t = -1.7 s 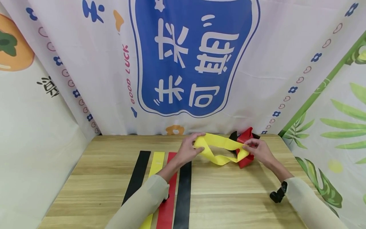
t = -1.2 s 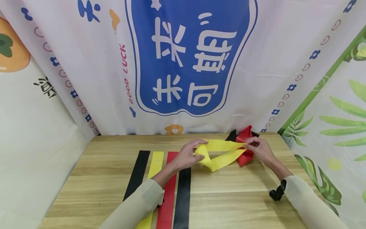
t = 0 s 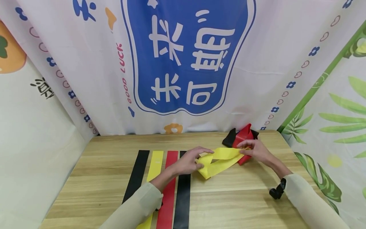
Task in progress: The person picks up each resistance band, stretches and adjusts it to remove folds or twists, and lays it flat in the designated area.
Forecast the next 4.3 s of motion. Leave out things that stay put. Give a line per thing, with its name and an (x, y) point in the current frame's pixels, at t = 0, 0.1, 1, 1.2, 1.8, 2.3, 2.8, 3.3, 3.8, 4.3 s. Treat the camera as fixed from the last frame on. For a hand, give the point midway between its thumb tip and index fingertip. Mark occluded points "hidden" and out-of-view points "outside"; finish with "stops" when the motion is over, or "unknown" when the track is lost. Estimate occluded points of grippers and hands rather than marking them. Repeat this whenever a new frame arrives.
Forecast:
yellow resistance band: (222, 159) (222, 159) (223, 160) (223, 158) (224, 155) (226, 149) (226, 147) (226, 146) (224, 143) (224, 149)
left hand: (204, 159) (204, 160) (202, 164) (202, 164) (204, 167) (201, 175) (198, 170) (199, 169) (196, 164) (196, 171)
right hand: (233, 149) (232, 151) (237, 142) (237, 139) (237, 130) (240, 122) (243, 120) (244, 119) (244, 117) (239, 119)

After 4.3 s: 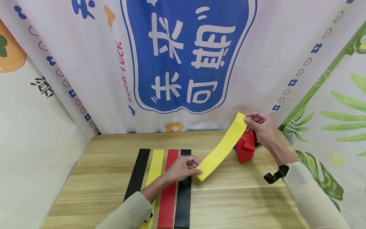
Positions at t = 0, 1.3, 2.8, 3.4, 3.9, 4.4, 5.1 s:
yellow resistance band: (225, 148) (211, 162) (198, 181) stops
left hand: (196, 169) (196, 191) (193, 216) (193, 218) (196, 209) (201, 192) (213, 168)
right hand: (240, 118) (218, 127) (194, 147) (193, 149) (198, 146) (211, 138) (236, 129)

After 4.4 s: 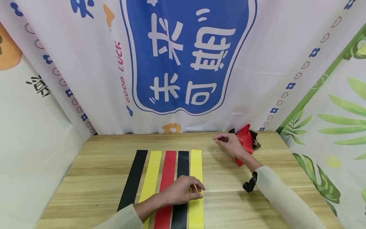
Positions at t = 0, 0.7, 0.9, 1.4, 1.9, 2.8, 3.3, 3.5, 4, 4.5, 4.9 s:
red resistance band: (245, 141) (245, 141) (245, 141) (243, 146) (244, 145) (241, 147) (238, 147) (236, 147) (234, 146) (233, 148) (232, 150)
left hand: (199, 194) (211, 170) (217, 165) (229, 159) (238, 159) (235, 161) (228, 159) (224, 158) (213, 154) (210, 151) (209, 146)
right hand: (209, 140) (234, 131) (238, 130) (243, 129) (244, 128) (240, 132) (243, 133) stops

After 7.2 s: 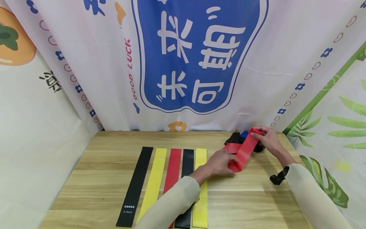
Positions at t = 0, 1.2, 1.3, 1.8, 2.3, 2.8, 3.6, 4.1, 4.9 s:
red resistance band: (244, 153) (245, 153) (245, 153) (246, 151) (246, 149) (246, 148) (243, 147) (240, 148) (238, 147)
left hand: (232, 168) (230, 165) (230, 165) (228, 161) (224, 158) (223, 154) (223, 148) (219, 142) (210, 138)
right hand: (246, 132) (248, 133) (248, 133) (249, 133) (251, 132) (254, 131) (254, 133) (252, 140) (252, 147)

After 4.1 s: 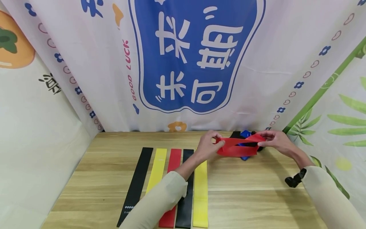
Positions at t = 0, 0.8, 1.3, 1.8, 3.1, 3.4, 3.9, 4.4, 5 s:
red resistance band: (240, 147) (237, 146) (233, 146) (230, 145) (228, 157) (227, 158) (227, 163) (226, 165) (223, 173)
left hand: (219, 142) (210, 138) (203, 134) (201, 132) (197, 133) (199, 133) (203, 133) (207, 133) (210, 140)
right hand: (251, 139) (252, 146) (253, 153) (252, 155) (249, 163) (247, 169) (243, 178) (237, 188) (230, 197)

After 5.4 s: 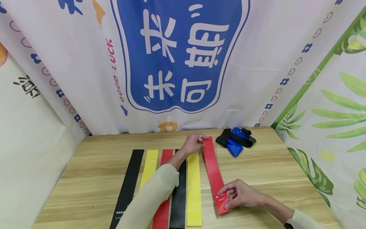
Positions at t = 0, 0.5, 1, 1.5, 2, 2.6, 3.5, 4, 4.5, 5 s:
red resistance band: (214, 175) (212, 180) (211, 183) stops
left hand: (202, 142) (201, 147) (201, 150) (201, 149) (204, 147) (210, 138) (217, 139) stops
right hand: (216, 200) (213, 205) (210, 208) (209, 210) (212, 202) (222, 173) (239, 134) (244, 130) stops

